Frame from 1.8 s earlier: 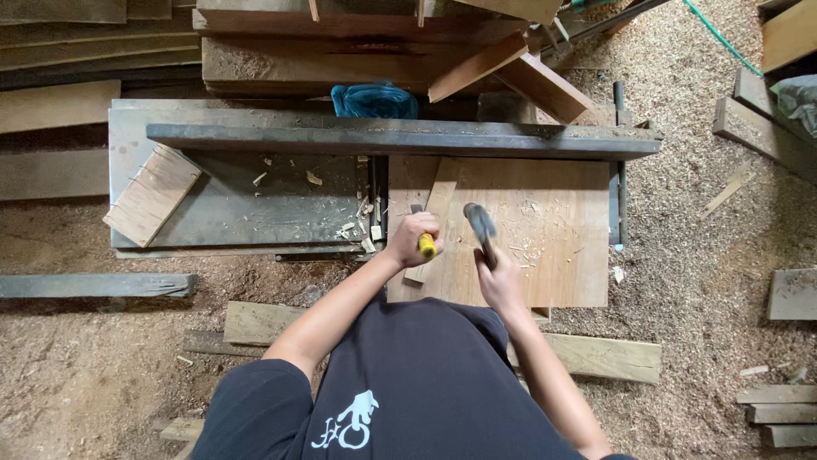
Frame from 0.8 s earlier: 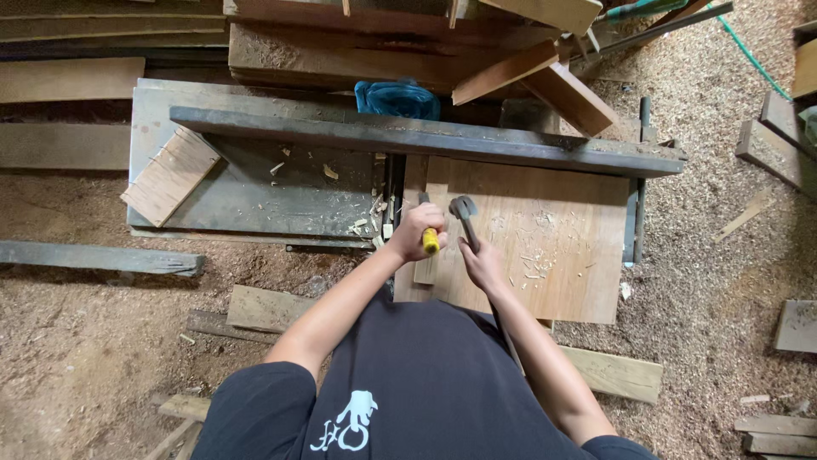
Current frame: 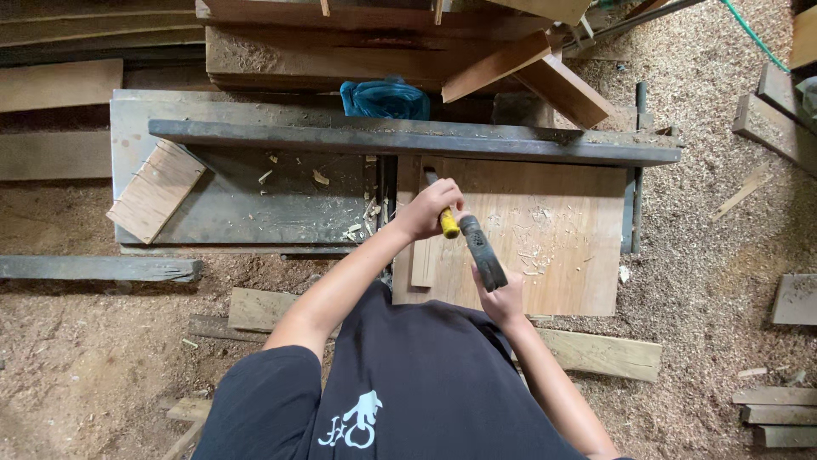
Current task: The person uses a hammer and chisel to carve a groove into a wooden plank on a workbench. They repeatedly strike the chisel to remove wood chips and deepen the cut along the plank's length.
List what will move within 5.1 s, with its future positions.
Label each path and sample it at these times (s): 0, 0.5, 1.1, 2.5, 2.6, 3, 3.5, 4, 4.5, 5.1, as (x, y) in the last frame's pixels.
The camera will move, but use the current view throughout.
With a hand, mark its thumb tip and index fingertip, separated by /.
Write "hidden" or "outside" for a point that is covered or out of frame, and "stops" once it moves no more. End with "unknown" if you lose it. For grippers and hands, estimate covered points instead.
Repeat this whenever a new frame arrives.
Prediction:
claw hammer: (485, 259) (482, 265) (476, 269) (472, 269) (472, 269) (472, 271) (462, 260) (462, 278) (469, 259) (470, 289)
left hand: (463, 218)/(456, 208) (457, 215)/(445, 221) (461, 207)/(449, 211) (462, 208)/(448, 213) (462, 209)/(451, 214) (463, 209)/(449, 213) (461, 203)/(446, 211) (461, 199)/(445, 207) (459, 199)/(442, 206) (456, 196)/(439, 203)
right hand: (474, 266)/(480, 269) (474, 271)/(479, 274) (475, 277)/(479, 278) (475, 282)/(477, 279) (475, 281)/(476, 274) (474, 282)/(476, 275) (473, 284)/(470, 266) (465, 289)/(472, 286) (472, 273)/(474, 267) (468, 285)/(467, 280)

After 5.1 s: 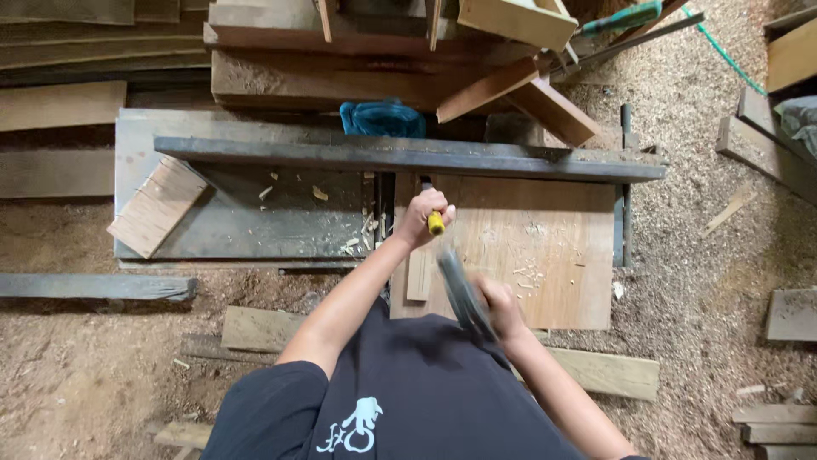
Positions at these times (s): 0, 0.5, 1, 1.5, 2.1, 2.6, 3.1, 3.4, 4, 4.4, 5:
yellow-handled chisel: (433, 213) (432, 214) (433, 216) (433, 211) (432, 213) (430, 212) (432, 213) (434, 212) (431, 211) (413, 199) (369, 184)
claw hammer: (468, 298) (465, 305) (461, 279) (473, 319) (471, 318) (458, 271) (488, 334) (451, 276) (462, 268) (463, 284) (450, 251)
left hand: (453, 208)/(437, 215) (453, 212)/(437, 218) (453, 217)/(437, 221) (453, 207)/(437, 214) (452, 209)/(436, 215) (452, 213)/(436, 220) (453, 209)/(436, 217) (453, 210)/(437, 217) (453, 211)/(438, 218) (431, 185)/(424, 200) (377, 163)/(382, 180)
right hand: (466, 294)/(465, 289) (465, 305)/(477, 307) (470, 293)/(477, 292) (458, 300)/(464, 299) (457, 303)/(465, 304) (465, 287)/(471, 288) (476, 307)/(479, 308) (454, 287)/(465, 290) (469, 287)/(467, 278) (464, 294)/(478, 296) (438, 269)/(462, 265)

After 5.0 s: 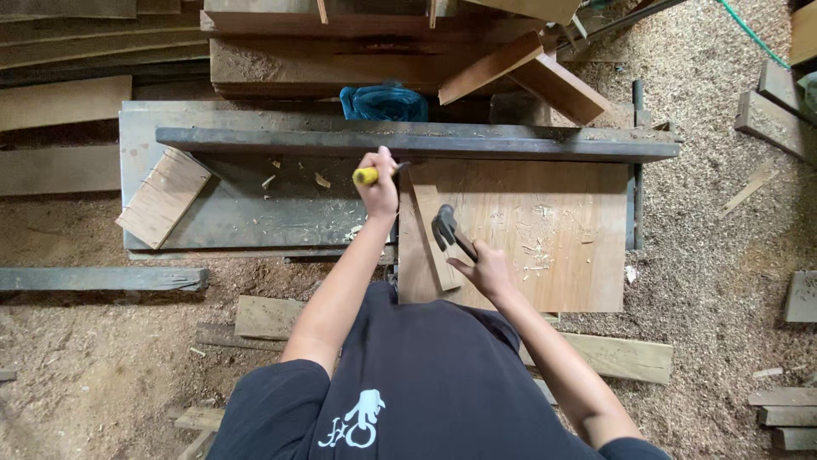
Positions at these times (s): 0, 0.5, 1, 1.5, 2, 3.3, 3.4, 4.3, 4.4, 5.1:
yellow-handled chisel: (375, 174) (369, 182) (367, 187) (377, 184) (392, 194) (408, 211) (408, 212) (430, 220) stops
claw hammer: (461, 240) (446, 237) (486, 226) (474, 244) (478, 235) (466, 222) (464, 220) (465, 236) stops
short narrow wooden plank: (437, 238) (436, 220) (457, 202) (456, 229) (455, 245) (431, 240) stops
left hand: (384, 152)/(389, 169) (377, 160)/(382, 179) (377, 165)/(380, 185) (388, 163)/(391, 182) (407, 184)/(406, 194) (423, 207)/(419, 210) (424, 208)/(419, 212) (447, 229)/(438, 226) stops
right hand: (448, 259)/(473, 254) (445, 247)/(460, 236) (493, 226)/(492, 221) (467, 253)/(482, 246) (472, 240)/(477, 249) (461, 228)/(467, 236) (459, 226)/(466, 235) (461, 244)/(466, 250) stops

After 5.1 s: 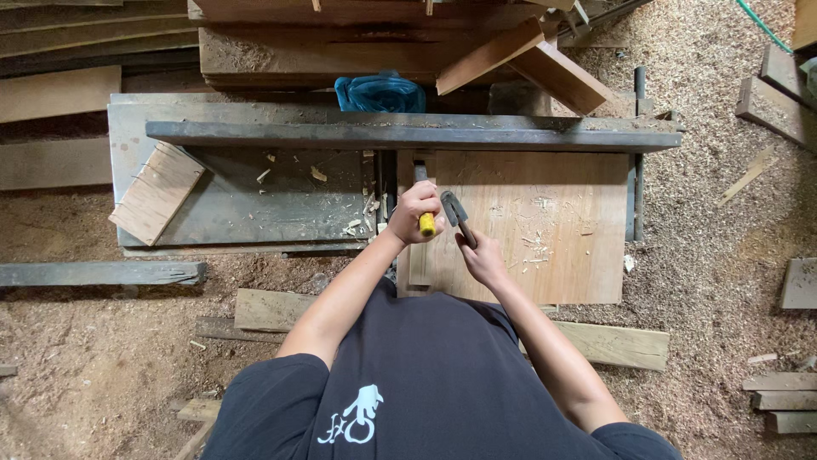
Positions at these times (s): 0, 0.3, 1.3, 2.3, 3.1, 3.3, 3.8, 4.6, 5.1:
yellow-handled chisel: (425, 212) (424, 212) (432, 199) (429, 195) (431, 190) (432, 199) (429, 207) (429, 202) (428, 199)
claw hammer: (463, 227) (464, 227) (477, 246) (454, 259) (460, 252) (468, 267) (469, 275) (469, 257) (472, 284)
left hand: (442, 221)/(432, 216) (440, 220)/(431, 216) (454, 190)/(440, 202) (450, 194)/(436, 201) (452, 187)/(437, 194) (455, 199)/(439, 206) (451, 216)/(436, 219) (448, 199)/(434, 205) (449, 195)/(434, 201)
right hand: (459, 237)/(464, 242) (459, 237)/(465, 241) (472, 259)/(478, 256) (460, 269)/(469, 269) (465, 266)/(463, 255) (468, 276)/(474, 268) (463, 291)/(482, 277) (464, 275)/(490, 263) (464, 301)/(482, 272)

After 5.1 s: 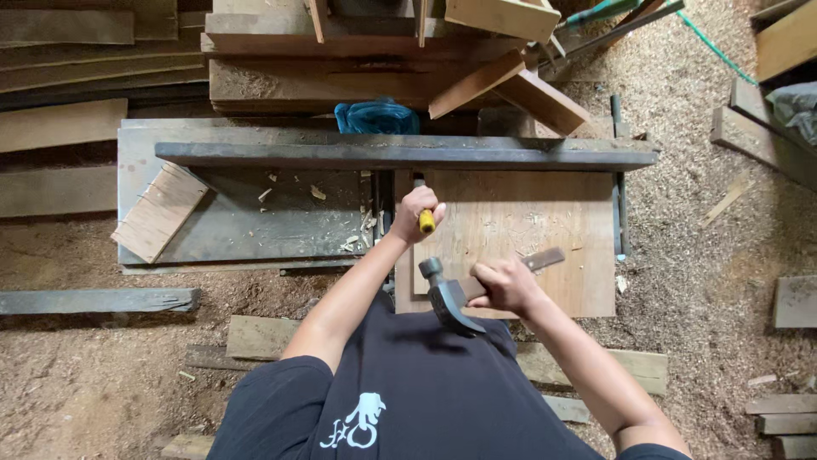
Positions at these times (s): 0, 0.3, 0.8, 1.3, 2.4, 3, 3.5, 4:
yellow-handled chisel: (424, 210) (423, 211) (425, 210) (425, 218) (429, 227) (434, 214) stops
claw hammer: (470, 287) (463, 270) (468, 274) (473, 271) stops
left hand: (444, 206)/(430, 211) (443, 209)/(429, 216) (445, 247)/(438, 238) (453, 236)/(441, 223) (440, 238)/(446, 229) (460, 221)/(443, 222) stops
right hand: (462, 304)/(479, 275) (456, 284)/(482, 272) (462, 286)/(484, 276) (469, 282)/(481, 269) stops

